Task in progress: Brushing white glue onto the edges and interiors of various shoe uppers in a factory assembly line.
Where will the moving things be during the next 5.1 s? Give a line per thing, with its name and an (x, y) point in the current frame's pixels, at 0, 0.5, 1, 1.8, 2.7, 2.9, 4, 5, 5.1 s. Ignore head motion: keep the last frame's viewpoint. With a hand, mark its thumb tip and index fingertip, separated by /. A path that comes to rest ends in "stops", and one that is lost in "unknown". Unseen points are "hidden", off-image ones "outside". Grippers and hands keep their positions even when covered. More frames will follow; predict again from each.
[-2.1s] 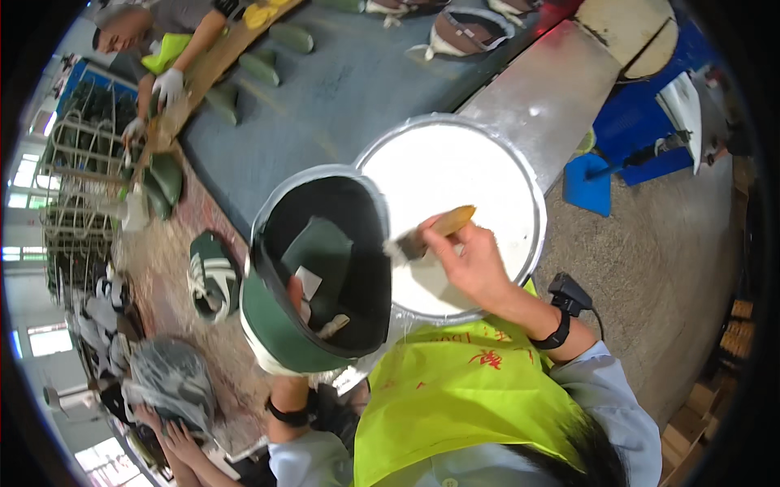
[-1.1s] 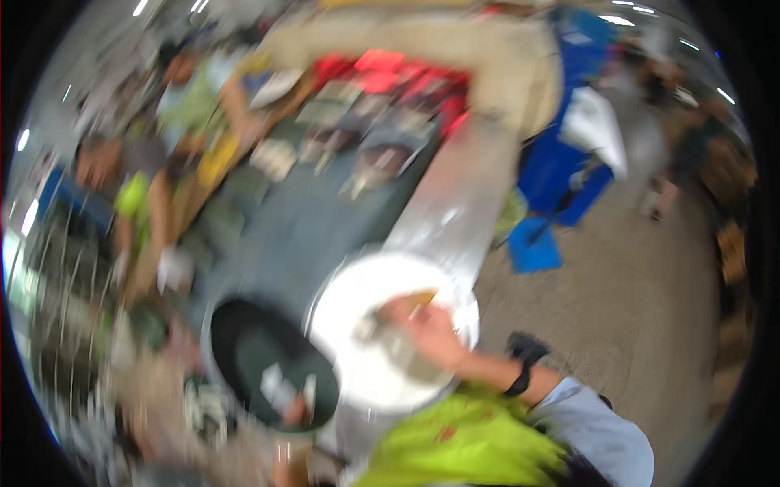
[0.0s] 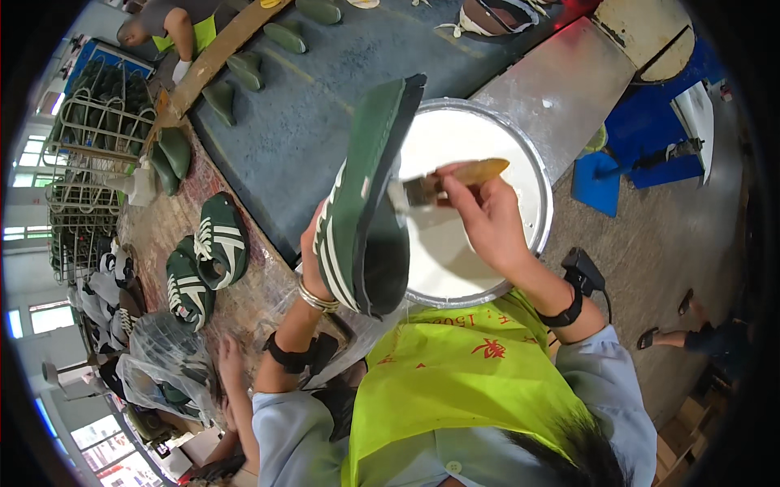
wooden-handled glue brush: (446, 181) (439, 237) (453, 113) (529, 126) (514, 156) (495, 159) (426, 172) (461, 182) (460, 180)
green shoe upper with white stripes: (366, 201) (330, 184) (309, 101) (402, 20) stops
green shoe upper with white stripes: (222, 240) (222, 240) (222, 240) (222, 240) (202, 264) (294, 268) (367, 265) (285, 205) (298, 208)
left hand: (355, 227)/(343, 195) (307, 187)/(311, 164) (314, 155)/(324, 155) (347, 93)/(346, 87) (230, 283)/(208, 265) (308, 316)/(303, 304) (348, 248)/(362, 239) (324, 248)/(319, 232) (327, 248)/(321, 233)
right hand: (448, 184)/(439, 180) (441, 225)/(425, 226) (460, 112)/(449, 107) (541, 119)/(531, 117) (527, 151)/(515, 133) (503, 156)/(494, 139) (425, 178)/(415, 172) (462, 181)/(459, 176) (459, 181)/(457, 176)

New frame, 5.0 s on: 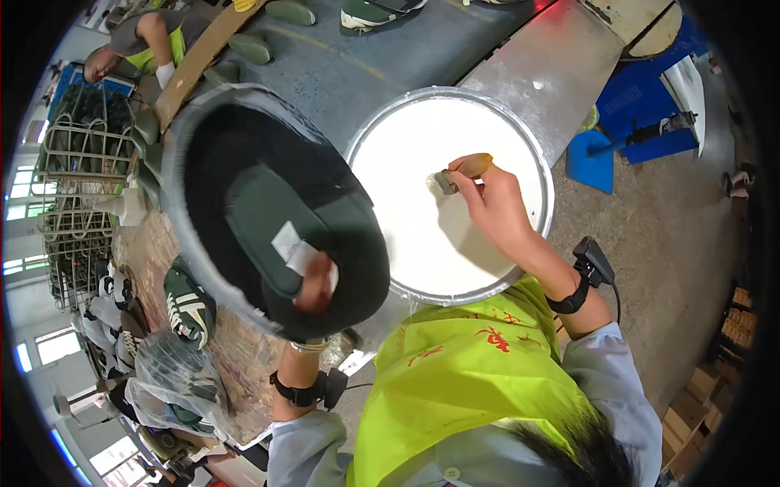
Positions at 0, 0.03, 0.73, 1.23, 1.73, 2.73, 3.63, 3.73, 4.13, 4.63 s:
wooden-handled glue brush: (461, 173) (459, 172) (456, 195) (442, 160) (443, 218) (555, 125) (436, 204) (423, 226) (428, 270) (427, 294)
green shoe upper with white stripes: (275, 213) (289, 215) (339, 169) (334, 154) (337, 174) (463, 21) stops
left hand: (320, 252)/(314, 237) (324, 253)/(317, 237) (337, 210)/(341, 212) (332, 201)/(328, 196) (312, 178)/(286, 156) (408, 39)/(420, 44) (356, 168)/(371, 153) (346, 186)/(358, 165) (360, 218)/(372, 196) (387, 253)/(400, 236)
right hand: (461, 172)/(457, 167) (458, 172)/(455, 167) (456, 196)/(447, 186) (443, 167)/(434, 154) (445, 213)/(425, 209) (559, 125)/(548, 119) (442, 229)/(426, 199) (424, 257)/(410, 218) (456, 276)/(417, 273) (456, 299)/(416, 295)

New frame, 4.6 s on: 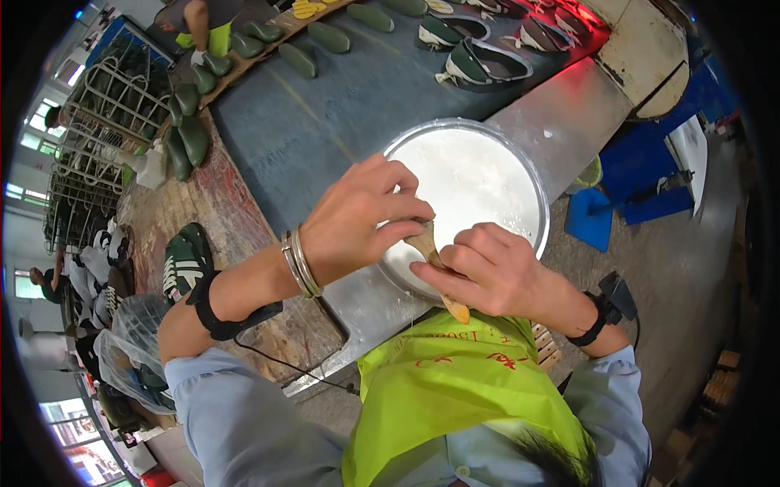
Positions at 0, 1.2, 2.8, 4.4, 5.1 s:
wooden-handled glue brush: (436, 265) (475, 216) (408, 189) (447, 177) (436, 161)
green shoe upper with white stripes: (188, 264) (188, 264) (188, 264) (225, 269) (374, 262)
left hand: (408, 226)/(422, 212) (483, 252)/(493, 277) (350, 243)/(378, 260) (249, 315)/(225, 298) (336, 266)/(347, 266)
right hand: (459, 279)/(428, 263) (486, 240)/(480, 219) (423, 195)/(394, 182) (441, 180)/(439, 178) (431, 172)/(426, 167)

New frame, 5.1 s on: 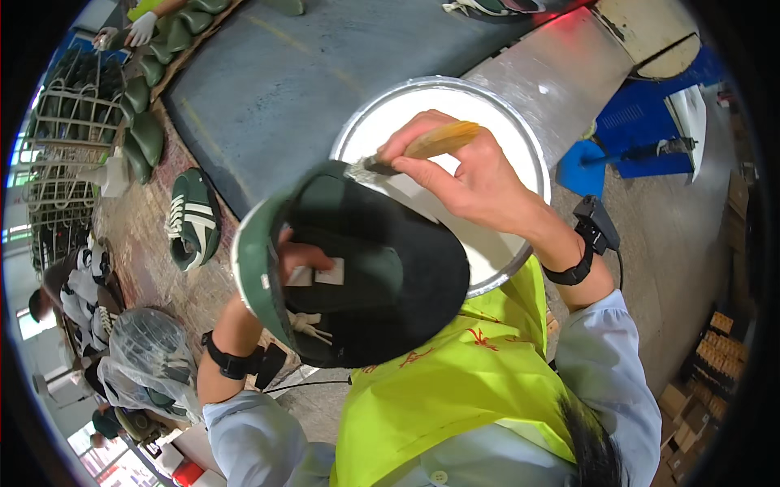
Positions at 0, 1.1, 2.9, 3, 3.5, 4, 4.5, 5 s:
wooden-handled glue brush: (414, 149) (472, 109) (492, 105) (517, 110) (548, 99) (566, 122) (541, 110) (497, 136)
green shoe upper with white stripes: (351, 264) (339, 214) (329, 77) (343, 47) (369, 11) (372, 14) outside outside
left hand: (310, 269)/(322, 267) (365, 276)/(364, 255) (331, 118)/(342, 115) (336, 68)/(348, 76) (355, 27)/(355, 19) (375, 21)/(346, 13) (258, 114)/(261, 96) (198, 235)/(191, 197)
right hand: (407, 165)/(402, 156) (456, 113)/(457, 98) (483, 114)/(481, 98) (509, 113)/(506, 101) (543, 98)/(537, 92) (564, 119)/(557, 110) (540, 108)/(531, 99) (504, 133)/(492, 120)

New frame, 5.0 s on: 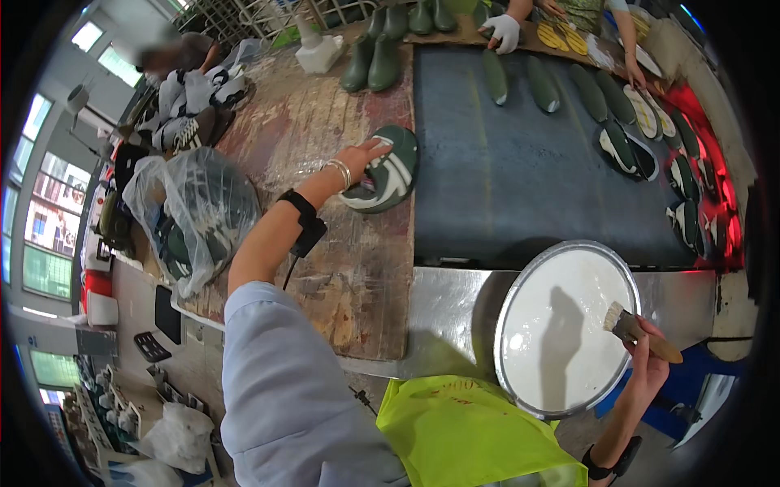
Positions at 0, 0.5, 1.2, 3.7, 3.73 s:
wooden-handled glue brush: (641, 334) (625, 342) (611, 310) (597, 338) (603, 336)
green shoe upper with white stripes: (381, 169) (413, 265) (520, 309) (592, 277) (594, 279)
left hand: (365, 174)/(393, 145) (343, 278)/(365, 258) (469, 303)/(487, 284) (533, 285)/(531, 279) (534, 283)/(532, 277)
right hand: (647, 336)/(644, 323) (624, 341)/(623, 327) (605, 311)/(601, 303) (600, 334)/(600, 323) (601, 335)/(600, 324)

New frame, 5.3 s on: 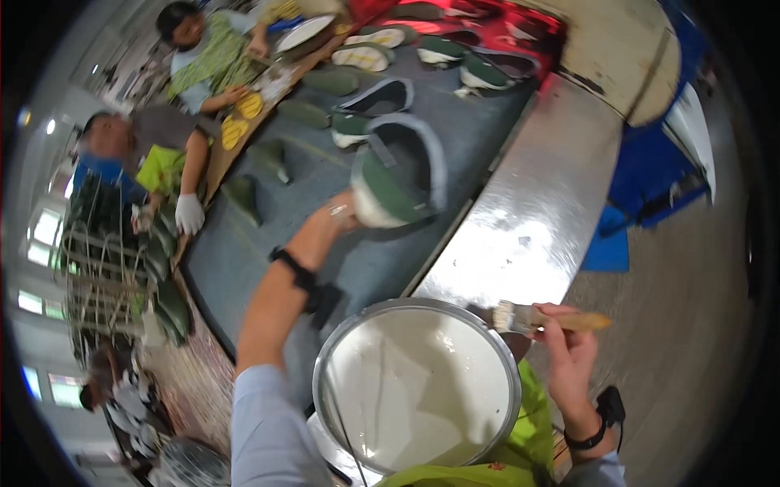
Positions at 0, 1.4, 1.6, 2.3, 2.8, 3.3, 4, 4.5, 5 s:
wooden-handled glue brush: (551, 319) (383, 465) (444, 425) (451, 390) (474, 401) (406, 407) (436, 371) (402, 397) (395, 394)
green shoe upper with white stripes: (397, 172) (458, 132) stops
clear plastic bag of shoe uppers: (193, 464) (194, 468) (193, 452) (205, 419) (191, 450) stops
stack of green shoe uppers: hidden hidden hidden (227, 415) (219, 466) outside (289, 481) (266, 474) (243, 477)
left hand: (382, 184)/(392, 182) (200, 432)/(198, 432) (201, 411)/(203, 411) (241, 407)/(200, 401) (207, 471)/(181, 442) outside/(322, 477) outside/(299, 480) outside/(250, 482) outside/(239, 484)
right hand: (551, 322)/(546, 311) outside/(384, 438) (439, 450)/(456, 402) (456, 400)/(450, 368) (473, 402)/(463, 381) (398, 403)/(393, 383) (445, 381)/(434, 351) (406, 405)/(394, 377) (391, 389)/(392, 381)

